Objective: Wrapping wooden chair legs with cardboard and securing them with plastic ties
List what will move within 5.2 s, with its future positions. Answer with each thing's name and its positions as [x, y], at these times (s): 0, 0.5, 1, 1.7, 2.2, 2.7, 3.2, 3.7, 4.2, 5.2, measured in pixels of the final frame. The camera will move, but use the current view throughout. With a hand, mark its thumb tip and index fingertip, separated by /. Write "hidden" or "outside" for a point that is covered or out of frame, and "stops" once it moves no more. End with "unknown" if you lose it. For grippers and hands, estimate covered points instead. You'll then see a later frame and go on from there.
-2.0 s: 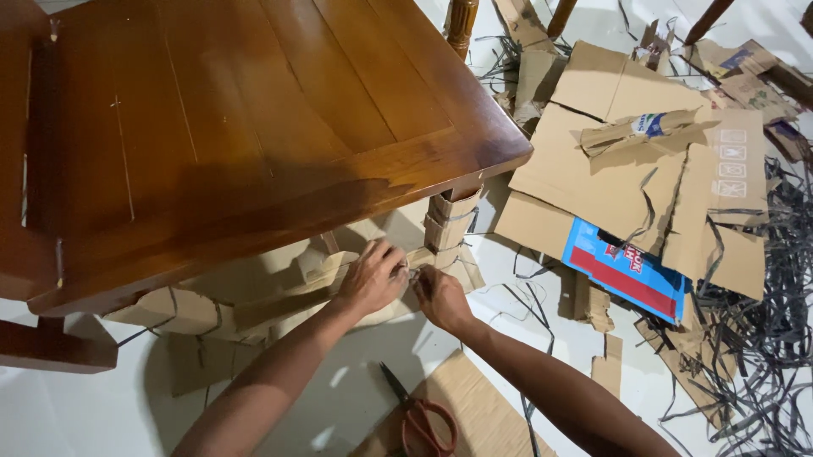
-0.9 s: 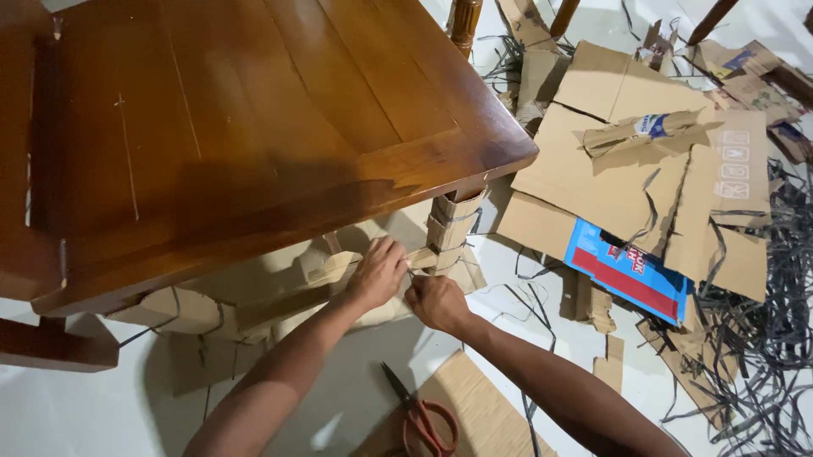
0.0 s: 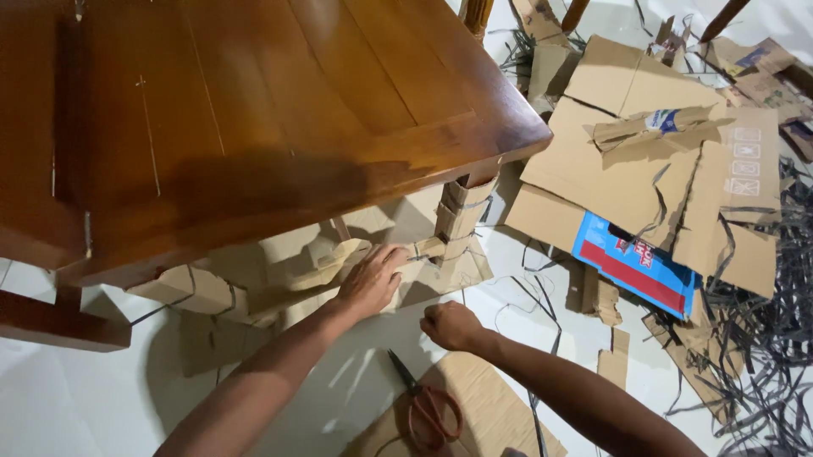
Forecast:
black plastic tie: [533, 297] [533, 297] [533, 297] [540, 296] [513, 310] [476, 300] [416, 334] [409, 326] [405, 342] [406, 350]
left hand: [397, 277]/[408, 259] [426, 320]/[434, 315] [464, 339]/[466, 339] [467, 335]/[473, 335] [464, 332]/[475, 328] [470, 307]/[466, 316] [406, 341]/[404, 342] [338, 295]/[337, 270] [346, 283]/[334, 260] [348, 284]/[336, 275]
right hand: [423, 321]/[435, 326] [469, 377]/[482, 381] [562, 318]/[569, 321] [544, 317]/[548, 315] [536, 318]/[544, 315] [489, 301]/[488, 299] [428, 348]/[419, 328] [420, 328]/[425, 329] [418, 339]/[420, 344] [416, 351]/[419, 356]

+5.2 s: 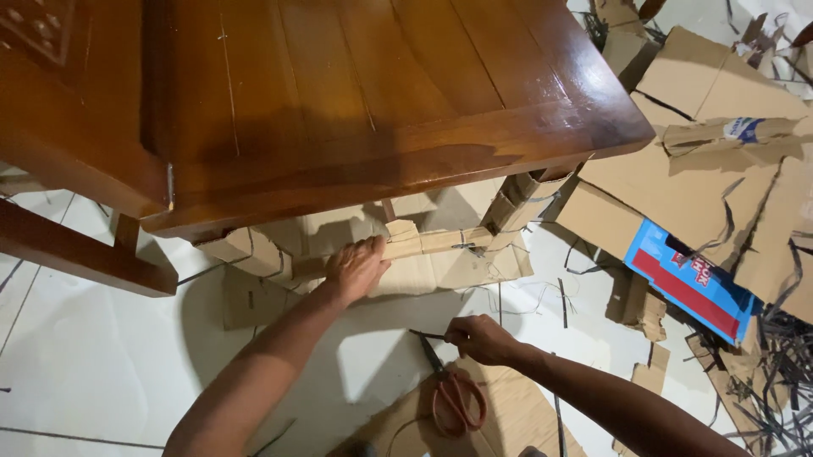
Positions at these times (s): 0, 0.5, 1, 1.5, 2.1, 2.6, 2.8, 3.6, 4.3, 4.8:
black plastic tie: [438, 336] [427, 339] [433, 349] [431, 349] [410, 283] [374, 309] [373, 311] [384, 255] [385, 260] [390, 259]
left hand: [388, 264]/[376, 253] [391, 263]/[377, 253] [389, 259]/[382, 248] [391, 261]/[380, 245] [386, 259]/[381, 244] [381, 247]/[373, 236] [382, 243]/[372, 233] [376, 232]/[378, 232] [394, 246]/[392, 254] [391, 257]/[389, 267]
right hand: [449, 338]/[450, 343] [436, 342]/[440, 347] [444, 350]/[445, 355] [441, 349]/[441, 354] [418, 288]/[414, 286] [388, 268]/[384, 261] [386, 267]/[383, 259] [394, 274]/[384, 274] [390, 282]/[385, 285] [397, 272]/[391, 270]

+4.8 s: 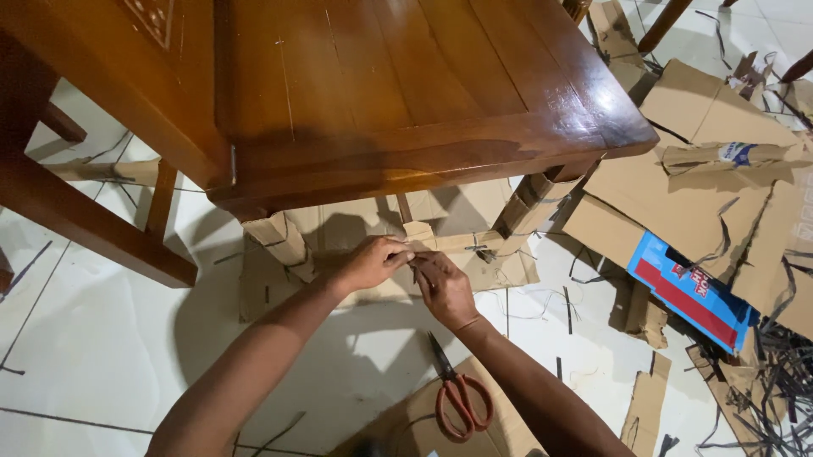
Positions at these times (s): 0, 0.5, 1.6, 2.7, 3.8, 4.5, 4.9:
black plastic tie: [410, 256] [408, 254] [404, 252] [399, 252] [400, 258] [400, 253] [392, 244]
left hand: [411, 255]/[408, 265] [402, 261]/[411, 244] [398, 247]/[402, 240] [401, 218]/[396, 224] [406, 216]/[403, 223] [403, 233]/[394, 224] [393, 245]/[396, 243]
right hand: [418, 268]/[412, 266] [408, 256]/[407, 265] [410, 259]/[409, 266] [410, 282]/[409, 277] [409, 279]/[405, 281] [415, 278]/[408, 272] [423, 262]/[401, 248]

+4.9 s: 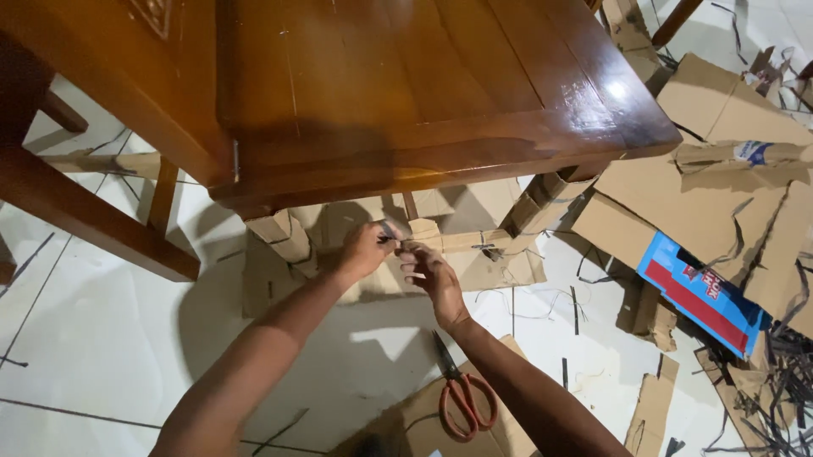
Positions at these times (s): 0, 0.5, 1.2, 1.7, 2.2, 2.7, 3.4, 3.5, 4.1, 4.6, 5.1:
left hand: [397, 241]/[400, 239] [402, 243]/[404, 236] [399, 243]/[395, 243] [399, 246]/[396, 243] [392, 247]/[394, 245] [394, 249]/[397, 247] [395, 241]/[393, 240] [393, 241]/[393, 239] [395, 243]/[397, 240] [391, 244]/[390, 240] [374, 266]/[367, 245]
right hand: [428, 261]/[406, 245] [405, 259]/[404, 262] [407, 244]/[405, 248] [411, 243]/[407, 245] [401, 248]/[406, 251] [402, 244]/[406, 252] [406, 266]/[411, 272] [406, 268]/[411, 276] [402, 273]/[406, 290] [401, 302]/[409, 312] [479, 334]/[486, 336]

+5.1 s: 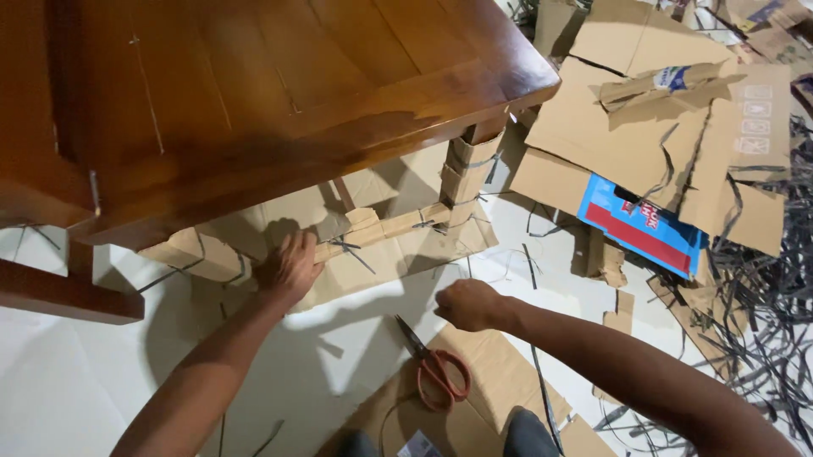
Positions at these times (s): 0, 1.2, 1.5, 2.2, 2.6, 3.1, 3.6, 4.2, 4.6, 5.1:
bent black plastic strip: hidden hidden hidden [679, 422] [639, 379] [570, 357] [611, 357] stops
black plastic tie: hidden hidden hidden outside outside outside outside outside [697, 398] [578, 291]
left hand: [321, 266]/[309, 247] [379, 281]/[396, 254] [454, 309]/[468, 307] [544, 351]/[548, 355] [552, 341]/[558, 345] [579, 356]/[585, 346] [634, 403]/[645, 399] [634, 406]/[645, 401] [653, 379]/[649, 381] [575, 286]/[576, 300]
right hand: [436, 310]/[445, 311] [535, 335]/[547, 335] [578, 334]/[590, 339] [673, 452]/[668, 427] [641, 371]/[647, 371] [579, 380]/[578, 376] outside outside [680, 398]/[691, 393] [572, 328]/[571, 327]

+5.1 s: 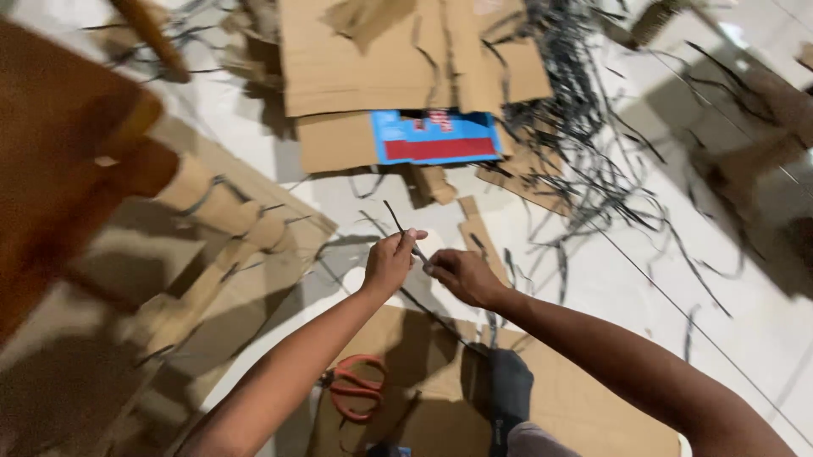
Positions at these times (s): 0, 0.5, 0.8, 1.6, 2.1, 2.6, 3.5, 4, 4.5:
black plastic tie: [409, 241] [257, 320] [249, 381] [231, 411] [134, 418] [153, 440] [100, 441] outside outside
left hand: [412, 232]/[423, 241] [269, 301]/[279, 329] [191, 388]/[154, 372] [137, 398]/[119, 396] [133, 406]/[124, 401] [137, 398]/[104, 385] [111, 410]/[114, 417] [117, 412]/[105, 425] [108, 417]/[105, 421]
right hand: [429, 271]/[430, 269] [278, 333]/[285, 338] [261, 370]/[268, 378] [198, 380]/[193, 390] [150, 399]/[158, 399] [144, 402]/[155, 396] [124, 434]/[133, 428] outside [83, 452]/[87, 450]

